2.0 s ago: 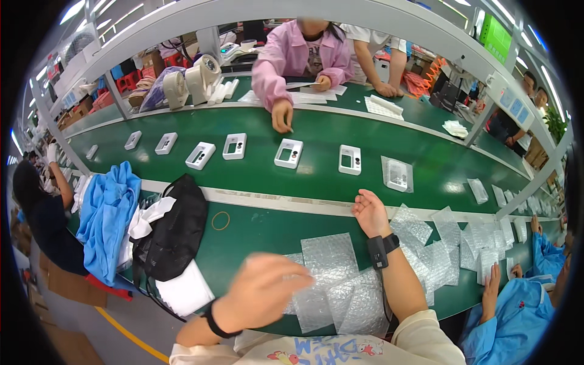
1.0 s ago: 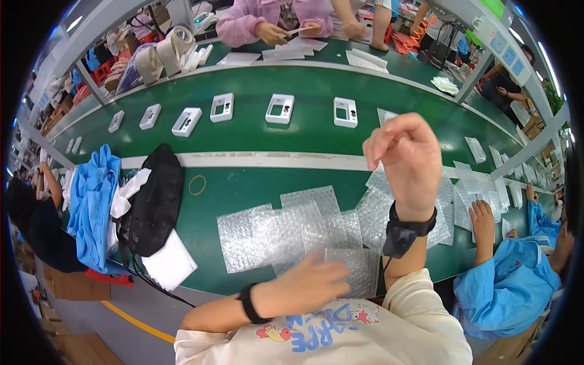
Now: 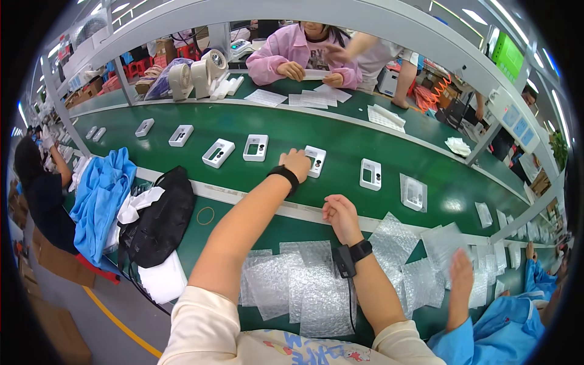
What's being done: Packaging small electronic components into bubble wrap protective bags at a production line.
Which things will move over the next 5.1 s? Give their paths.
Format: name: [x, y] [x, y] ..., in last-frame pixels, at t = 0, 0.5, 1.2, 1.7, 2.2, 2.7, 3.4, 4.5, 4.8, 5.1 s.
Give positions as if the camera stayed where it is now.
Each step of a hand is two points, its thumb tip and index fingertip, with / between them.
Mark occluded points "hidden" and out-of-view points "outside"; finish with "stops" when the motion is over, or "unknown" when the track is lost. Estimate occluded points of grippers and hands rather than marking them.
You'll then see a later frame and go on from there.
white plastic housing: [313, 162] [322, 183] [319, 188] [323, 192] [314, 196] [324, 199] [326, 200] [310, 217] [298, 206] [297, 243]
clear bubble wrap bag: [276, 286] [276, 286] [269, 287] [253, 264] [232, 232] [230, 238] [254, 226] [285, 196] [297, 216] [296, 235]
left hand: [306, 169]/[305, 162] [336, 212]/[335, 206] [254, 307]/[267, 284] [225, 277]/[229, 270] [229, 254]/[229, 242] [207, 242]/[223, 232] [247, 228]/[242, 226] [291, 199]/[286, 198] [313, 212]/[308, 209] [333, 209]/[328, 204]
right hand: [331, 200]/[328, 200] [351, 194]/[338, 191] [331, 203]/[332, 194] [331, 207]/[330, 194] [335, 199]/[334, 189] [330, 205]/[330, 194] [330, 203]/[329, 192] [314, 205]/[312, 202] [316, 205]/[309, 205] [329, 194]/[319, 195]

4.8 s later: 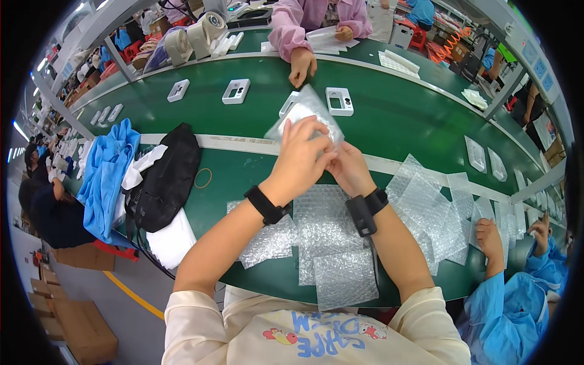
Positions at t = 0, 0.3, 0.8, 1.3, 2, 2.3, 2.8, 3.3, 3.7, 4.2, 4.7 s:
white plastic housing: [306, 119] [305, 145] [388, 115] [430, 113] stops
white plastic housing: [289, 103] [289, 103] [289, 103] [310, 108] [324, 121] [326, 115] [325, 118] [310, 143] [315, 112] [341, 121] [365, 110]
clear bubble wrap bag: [304, 117] [303, 138] [388, 115] [430, 113] stops
clear bubble wrap bag: [266, 237] [266, 237] [266, 237] [266, 237] [266, 237] [251, 218] [270, 157] [277, 142] [314, 108] [341, 122] [362, 111]
left hand: [327, 149]/[321, 146] [349, 145]/[343, 140] [294, 127]/[296, 113] [314, 135]/[313, 132] [304, 208]/[299, 194] [265, 252]/[264, 233] [260, 168]/[257, 168] [281, 138]/[280, 142] [334, 136]/[330, 134] [304, 108]/[304, 101] [214, 94]/[215, 90]
right hand: [330, 144]/[322, 145] [344, 131]/[332, 133] [395, 124]/[392, 127] [383, 128]/[390, 123] [340, 143]/[340, 141] [342, 139]/[340, 137] [337, 142]/[336, 135] [320, 158]/[322, 145] [340, 137]/[333, 135] [365, 134]/[355, 137] [382, 130]/[372, 129]

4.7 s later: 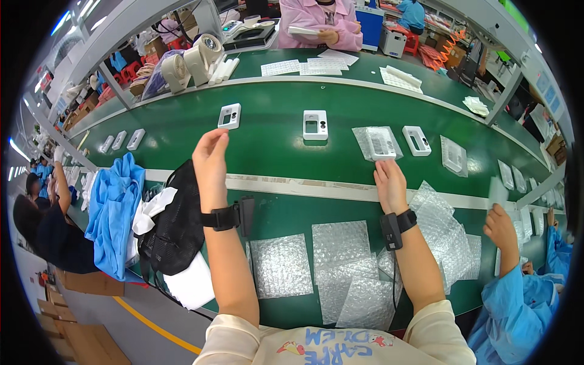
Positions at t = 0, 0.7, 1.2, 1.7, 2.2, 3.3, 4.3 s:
white plastic housing: [381, 143] [401, 149] stops
white plastic housing: [229, 116] [240, 114] [283, 143] [341, 180] [344, 177] [337, 180] [316, 208]
clear bubble wrap bag: [377, 143] [399, 149] stops
clear bubble wrap bag: [280, 266] [280, 266] [280, 266] [280, 266] [277, 260] [277, 216] [282, 202]
left hand: [226, 135]/[226, 130] [231, 137]/[232, 124] [286, 156]/[281, 151] [326, 256]/[329, 241] [270, 281]/[271, 273] [251, 223]/[248, 211] [282, 210]/[281, 207]
right hand: [395, 159]/[385, 158] [362, 170]/[364, 186] [348, 180]/[345, 184] [344, 198]/[338, 177] [347, 195]/[341, 173] [344, 196]/[338, 176] [325, 211]/[324, 198]

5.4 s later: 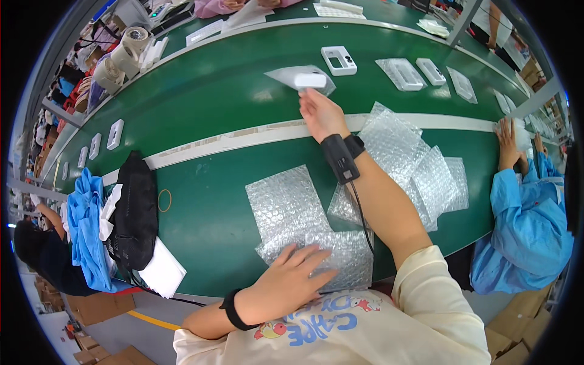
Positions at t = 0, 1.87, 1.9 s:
white plastic housing: [309, 80] [330, 85] [330, 85]
clear bubble wrap bag: [300, 79] [329, 85] [329, 85]
clear bubble wrap bag: [339, 260] [336, 244] [336, 236]
left hand: [315, 297]/[336, 273] [312, 243]/[325, 217] [314, 244]/[326, 218]
right hand: [312, 91]/[306, 89] [461, 329]/[471, 321] [472, 347]/[478, 339]

